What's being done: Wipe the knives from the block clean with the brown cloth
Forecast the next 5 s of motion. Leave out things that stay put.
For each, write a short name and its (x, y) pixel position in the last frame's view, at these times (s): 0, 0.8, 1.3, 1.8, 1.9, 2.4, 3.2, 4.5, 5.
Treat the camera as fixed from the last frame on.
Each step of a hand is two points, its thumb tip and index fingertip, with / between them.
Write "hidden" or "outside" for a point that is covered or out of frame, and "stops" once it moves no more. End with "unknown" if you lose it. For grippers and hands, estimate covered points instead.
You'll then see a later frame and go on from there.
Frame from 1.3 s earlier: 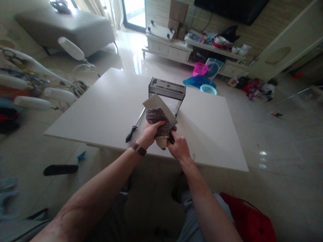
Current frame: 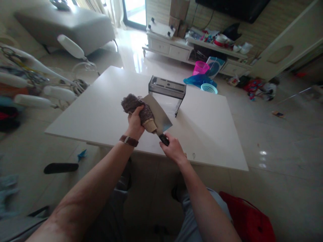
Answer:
steel cleaver with black handle: (158, 119) (162, 114) (164, 114) (165, 112) (165, 112) (167, 109) (165, 112) (159, 119) (154, 118)
brown cloth: (139, 112) (157, 121) (159, 122) (160, 122) (159, 122) (163, 122) (163, 123) (136, 110) (138, 112)
left hand: (145, 106)/(143, 105) (164, 119)/(160, 112) (167, 121)/(162, 113) (167, 124)/(163, 116) (167, 124)/(163, 117) (171, 125)/(167, 117) (171, 124)/(165, 116) (142, 106)/(138, 104) unknown
right hand: (161, 142)/(162, 142) (163, 140)/(162, 138) (164, 139)/(163, 133) (165, 138)/(164, 133) (166, 137)/(164, 132) (166, 139)/(165, 129) (169, 141)/(167, 130) (167, 143)/(165, 142) (164, 143)/(162, 140)

